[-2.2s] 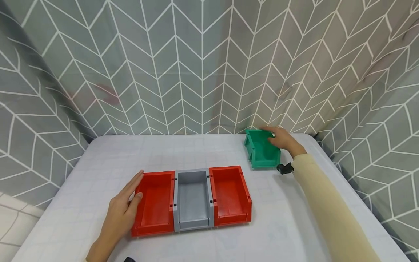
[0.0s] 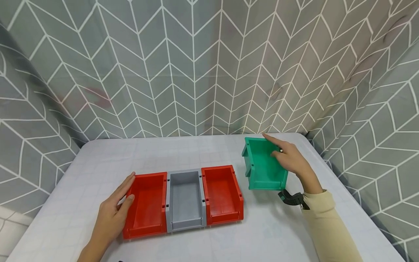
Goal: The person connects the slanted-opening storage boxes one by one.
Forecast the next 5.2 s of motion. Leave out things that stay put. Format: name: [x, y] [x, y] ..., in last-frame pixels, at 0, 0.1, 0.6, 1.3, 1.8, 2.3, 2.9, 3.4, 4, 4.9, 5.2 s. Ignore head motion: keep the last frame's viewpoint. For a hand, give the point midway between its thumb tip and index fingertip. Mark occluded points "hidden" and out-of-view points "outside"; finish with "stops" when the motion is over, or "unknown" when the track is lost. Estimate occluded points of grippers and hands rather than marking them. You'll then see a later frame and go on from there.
green storage box: [266, 164] [266, 165] [265, 169] [265, 176] [264, 180] [261, 183] [259, 185] stops
right hand: [269, 143] [269, 144] [268, 146] [265, 152] [263, 156] [261, 159] [258, 162] [257, 159] [238, 180] stops

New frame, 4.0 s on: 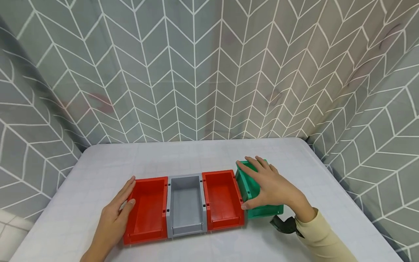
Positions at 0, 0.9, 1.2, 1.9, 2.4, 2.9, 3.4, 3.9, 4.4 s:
right hand: [238, 184] [238, 184] [237, 184] [237, 186] [237, 188] [236, 191] [236, 192] unknown

